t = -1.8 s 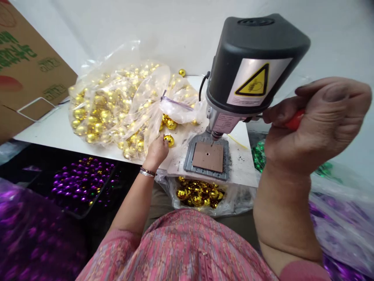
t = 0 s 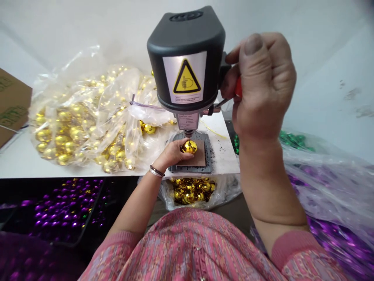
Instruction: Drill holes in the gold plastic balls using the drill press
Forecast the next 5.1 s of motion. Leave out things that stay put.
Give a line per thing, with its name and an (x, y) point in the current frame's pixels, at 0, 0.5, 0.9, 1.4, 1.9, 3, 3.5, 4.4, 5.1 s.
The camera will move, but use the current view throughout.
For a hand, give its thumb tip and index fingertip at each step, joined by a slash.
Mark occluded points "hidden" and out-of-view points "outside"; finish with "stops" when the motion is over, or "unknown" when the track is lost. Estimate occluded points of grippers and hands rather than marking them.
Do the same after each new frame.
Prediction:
drill press lever with red knob: (239, 87) (227, 139) (222, 144) (219, 148) (232, 110) (235, 96) (234, 57) (237, 77) (225, 140)
gold plastic ball: (189, 148) (190, 147) (191, 147) (191, 147) (181, 165) hidden hidden hidden hidden
gold plastic ball: hidden hidden hidden hidden hidden (159, 148) (176, 145) (188, 146) (184, 147)
left hand: (194, 155)/(191, 140) (194, 155)/(193, 147) (193, 155)/(193, 146) (193, 156)/(193, 147) (179, 168)/(182, 151) (176, 154)/(174, 142) (185, 148)/(182, 145) (192, 154)/(189, 140) (193, 155)/(191, 142)
right hand: (249, 33)/(232, 63) (226, 119)/(219, 114) (225, 131)/(224, 123) (229, 132)/(222, 129) (246, 72)/(233, 81) (251, 53)/(234, 68) (242, 4)/(238, 36) (251, 26)/(232, 50) (229, 125)/(221, 120)

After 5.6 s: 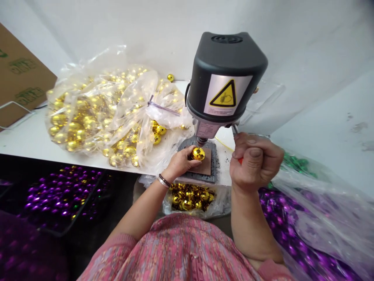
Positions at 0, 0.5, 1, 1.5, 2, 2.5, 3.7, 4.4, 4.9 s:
drill press lever with red knob: (241, 158) (262, 134) (260, 136) (264, 129) (264, 80) (267, 80) (248, 152) (240, 160) (266, 109)
gold plastic ball: (198, 155) (196, 157) (173, 211) hidden hidden hidden hidden hidden hidden
gold plastic ball: hidden hidden (156, 139) (172, 144) (184, 149) (192, 151) (199, 154) stops
left hand: (200, 162)/(199, 147) (198, 166)/(199, 150) (155, 140)/(156, 134) (172, 144)/(173, 137) (186, 152)/(187, 147) (197, 158)/(194, 145) (199, 163)/(201, 148) stops
right hand: (249, 153)/(243, 146) (289, 110)/(263, 112) (290, 111)/(263, 114) (291, 101)/(264, 106) (285, 36)/(271, 60) (301, 42)/(264, 57) (255, 138)/(247, 130) (250, 154)/(242, 149) (295, 83)/(264, 91)

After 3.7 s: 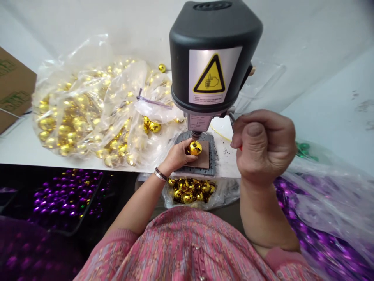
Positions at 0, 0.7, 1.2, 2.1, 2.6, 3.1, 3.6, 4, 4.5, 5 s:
drill press lever with red knob: (242, 145) (234, 154) (259, 93) (262, 83) (259, 62) (260, 61) (254, 123) (236, 145) (233, 151) (255, 111)
gold plastic ball: hidden (144, 132) (144, 132) (171, 142) (189, 147) (201, 148) (194, 148) (191, 147) (188, 148) (187, 150)
right hand: (248, 129)/(240, 120) (244, 147)/(236, 141) (294, 54)/(257, 71) (297, 30)/(258, 60) outside/(265, 34) outside/(261, 34) (264, 89)/(254, 77) (245, 132)/(240, 121) (240, 142)/(237, 132) (281, 88)/(254, 83)

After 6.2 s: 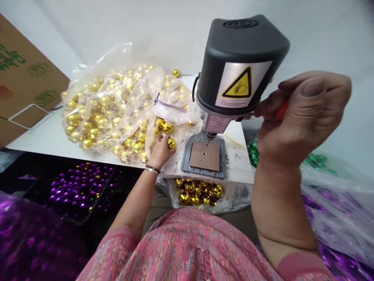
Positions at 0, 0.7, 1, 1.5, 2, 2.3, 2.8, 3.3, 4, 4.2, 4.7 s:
drill press lever with red knob: (282, 110) (283, 68) (284, 69) (283, 70) (264, 145) (259, 149) (255, 152) (268, 138) (281, 114) (279, 115) (286, 88)
gold plastic ball: (170, 144) (198, 146) (203, 148) (209, 150) (208, 149) (208, 149) (207, 149) (204, 149) (183, 203) hidden hidden
gold plastic ball: hidden hidden hidden hidden hidden hidden hidden (166, 127) (166, 127) (169, 125) (177, 145)
left hand: (172, 148)/(170, 136) (199, 151)/(196, 141) (206, 153)/(202, 143) (208, 158)/(208, 142) (208, 158)/(208, 148) (208, 158)/(209, 145) (208, 158)/(209, 145) (208, 159)/(209, 146) (168, 132)/(170, 127) (172, 130)/(169, 125) (179, 149)/(179, 138)
right hand: (319, 79)/(283, 83) outside/(287, 50) outside/(285, 53) (340, 3)/(280, 55) (273, 126)/(269, 114) (266, 138)/(265, 127) (264, 143)/(262, 135) (289, 118)/(277, 111) (320, 75)/(288, 87) (318, 82)/(283, 90) (319, 40)/(289, 61)

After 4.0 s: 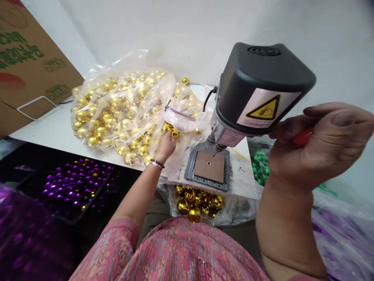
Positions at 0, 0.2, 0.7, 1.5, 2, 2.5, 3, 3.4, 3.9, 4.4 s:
drill press lever with red knob: (303, 138) (301, 139) (308, 114) (301, 96) (301, 93) (302, 92) (301, 92) (300, 93) (302, 94) (299, 146)
gold plastic ball: (175, 133) (177, 131) (189, 154) (199, 164) (201, 168) (205, 166) (211, 159) (213, 157) stops
left hand: (175, 137)/(177, 132) (179, 135)/(175, 130) (186, 157)/(187, 145) (196, 167)/(197, 157) (199, 175)/(193, 157) (204, 173)/(197, 156) (206, 164)/(204, 151) (208, 163)/(206, 152) (210, 167)/(212, 151) (212, 168)/(213, 157)
right hand: (347, 108)/(312, 114) (346, 115)/(307, 116) (345, 76)/(314, 90) (330, 54)/(312, 77) (330, 53)/(314, 78) (333, 51)/(314, 79) (329, 57)/(313, 77) (326, 58)/(316, 77) (327, 59)/(312, 77) (316, 121)/(320, 103)

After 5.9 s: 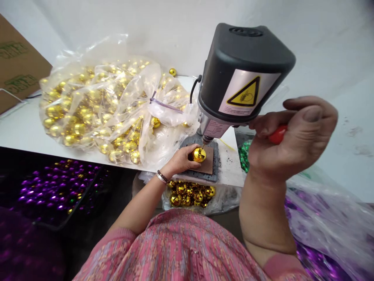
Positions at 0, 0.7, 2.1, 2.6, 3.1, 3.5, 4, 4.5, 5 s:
drill press lever with red knob: (278, 134) (277, 139) hidden (274, 142) (273, 144) (289, 101) (283, 79) (285, 80) (262, 152)
gold plastic ball: (199, 155) (180, 192) hidden hidden hidden hidden hidden hidden hidden
gold plastic ball: hidden hidden hidden (159, 130) (177, 145) (190, 149) (194, 150) (201, 153) (200, 153)
left hand: (199, 165)/(203, 151) (180, 190)/(184, 166) (117, 142)/(113, 133) (163, 134)/(160, 127) (174, 144)/(174, 139) (193, 151)/(191, 146) (199, 155)/(196, 145) (202, 160)/(203, 147) (201, 160)/(202, 149)

